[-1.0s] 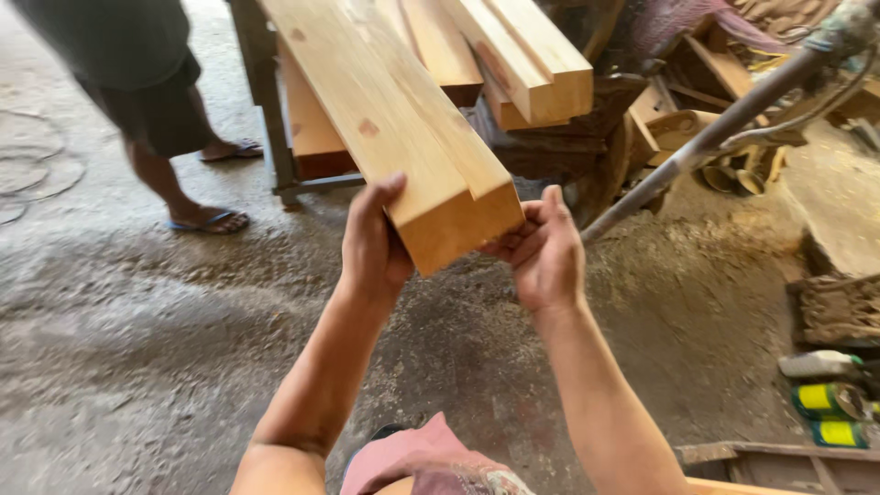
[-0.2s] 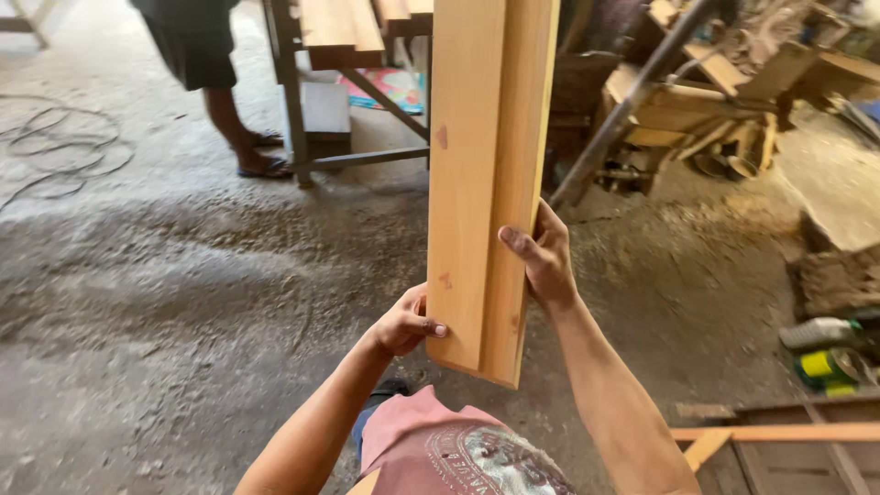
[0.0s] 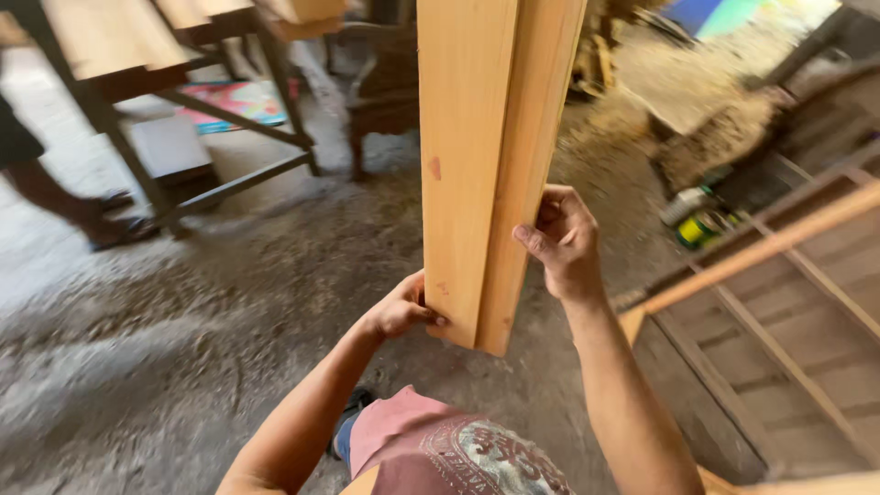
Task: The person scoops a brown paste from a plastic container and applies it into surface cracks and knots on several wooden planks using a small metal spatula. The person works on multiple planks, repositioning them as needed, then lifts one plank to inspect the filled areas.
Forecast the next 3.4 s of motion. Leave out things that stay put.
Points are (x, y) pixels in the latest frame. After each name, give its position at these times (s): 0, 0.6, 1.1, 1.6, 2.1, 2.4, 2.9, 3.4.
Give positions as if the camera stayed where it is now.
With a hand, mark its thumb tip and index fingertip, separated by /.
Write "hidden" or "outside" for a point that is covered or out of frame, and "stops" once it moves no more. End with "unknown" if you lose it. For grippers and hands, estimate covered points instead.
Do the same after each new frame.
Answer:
rabbeted wooden plank: (488, 117) outside outside outside outside outside outside outside
left hand: (443, 324)/(463, 276) (604, 397)/(645, 405) (682, 478)/outside outside outside outside outside outside
right hand: (514, 226)/(525, 197) outside outside outside outside outside outside outside

